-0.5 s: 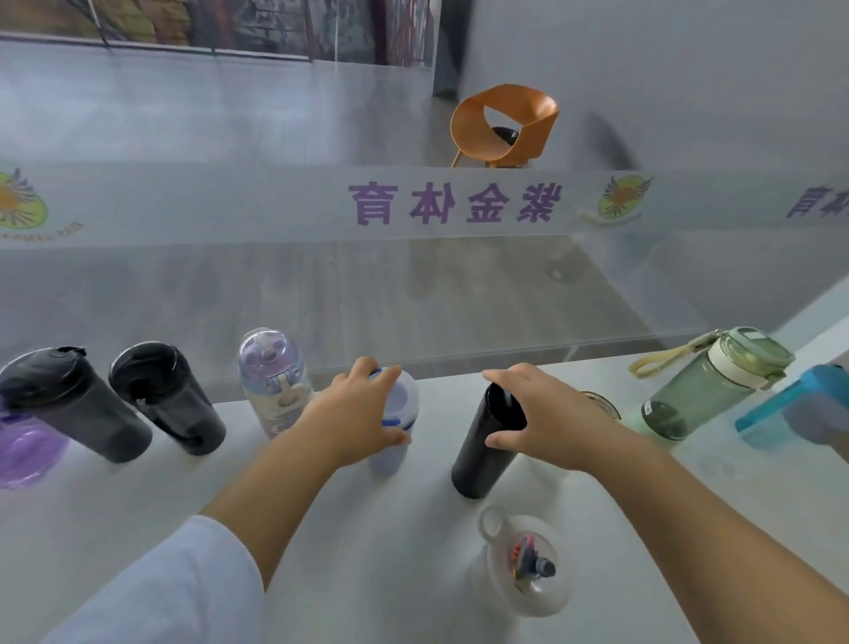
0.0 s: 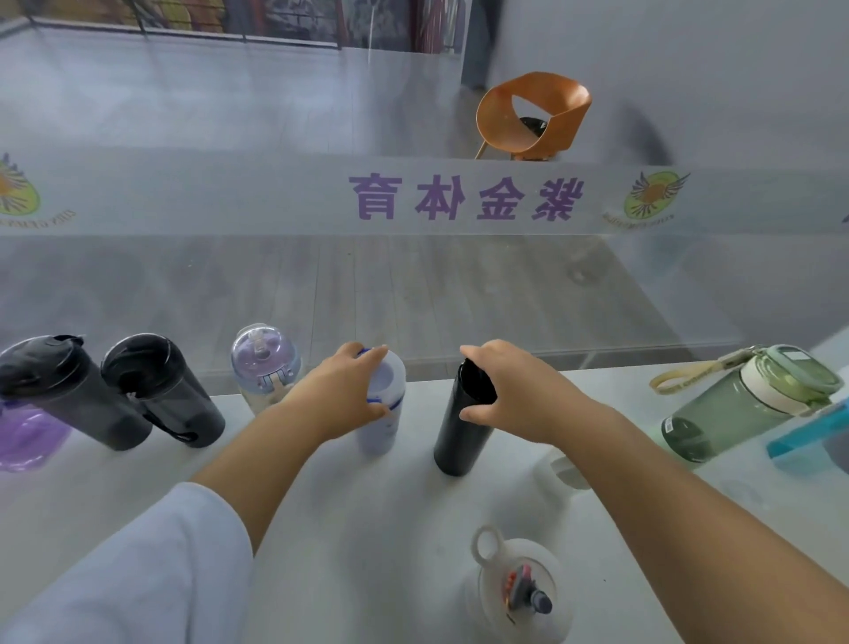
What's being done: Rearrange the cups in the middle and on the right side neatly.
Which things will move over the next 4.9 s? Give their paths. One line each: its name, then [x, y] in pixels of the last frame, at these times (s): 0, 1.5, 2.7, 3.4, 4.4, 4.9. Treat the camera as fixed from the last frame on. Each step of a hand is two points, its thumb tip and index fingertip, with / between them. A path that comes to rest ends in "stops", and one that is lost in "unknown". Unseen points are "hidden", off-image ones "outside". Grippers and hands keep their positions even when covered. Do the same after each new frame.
blue and white lidded cup: [382, 402] [378, 392] [361, 394] stops
tall black thermos: [463, 421] [458, 384] [463, 372] stops
white straw cup with ring handle: [519, 592] [519, 592] [519, 592] [523, 576] [538, 425] [536, 402]
small clear cup with beige metallic lid: [564, 474] [564, 474] [564, 474] [594, 467] [616, 410] [612, 395]
left hand: [391, 404]/[388, 342] [384, 393]/[383, 341] [523, 572]/[512, 499] [589, 643]/[547, 549] [568, 443]/[556, 393] [562, 418]/[555, 371]
right hand: [459, 409]/[459, 341] [452, 362]/[457, 306] [628, 495]/[636, 443] [604, 484]/[585, 419] [620, 415]/[608, 356] [619, 401]/[606, 345]

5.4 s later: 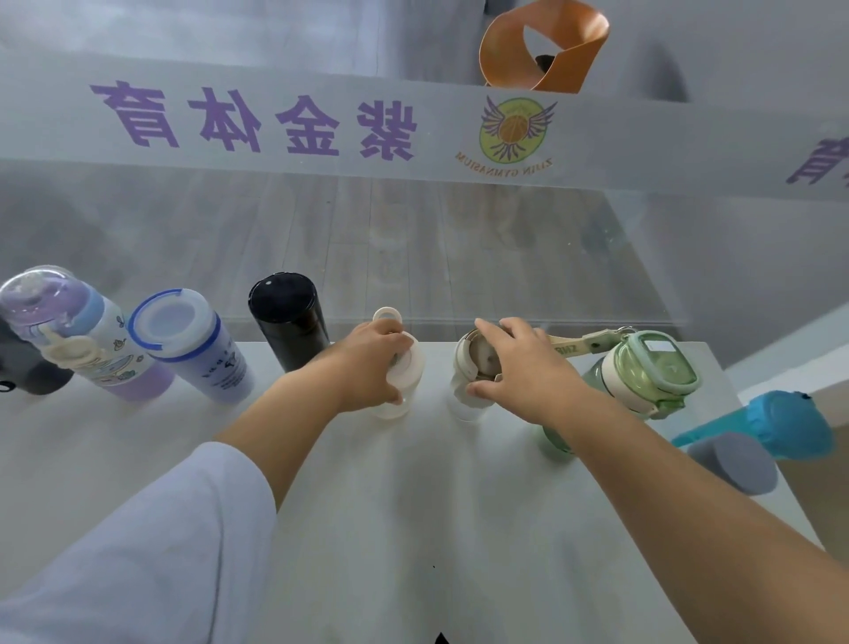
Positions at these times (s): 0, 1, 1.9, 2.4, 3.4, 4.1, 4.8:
small clear cup with beige metallic lid: [474, 373] [474, 355] stops
green bottle with strap: [633, 382] [633, 382] [656, 408] [673, 380] [689, 371] [824, 400] [824, 400]
clear bottle with gray cap: [718, 463] [718, 463] [723, 436] [719, 383] [710, 378] [719, 381] [719, 381]
left hand: [405, 396]/[413, 343] [647, 431]/[642, 352] [703, 390]/[674, 320] [698, 361]/[673, 294] [684, 348]/[653, 278] [774, 360]/[732, 322] [721, 458]/[686, 420]
right hand: [464, 381]/[476, 313] [759, 488]/[756, 413] [747, 429]/[727, 372] [740, 367]/[728, 321] [724, 361]/[709, 312] [787, 358]/[780, 315] [780, 437]/[779, 395]

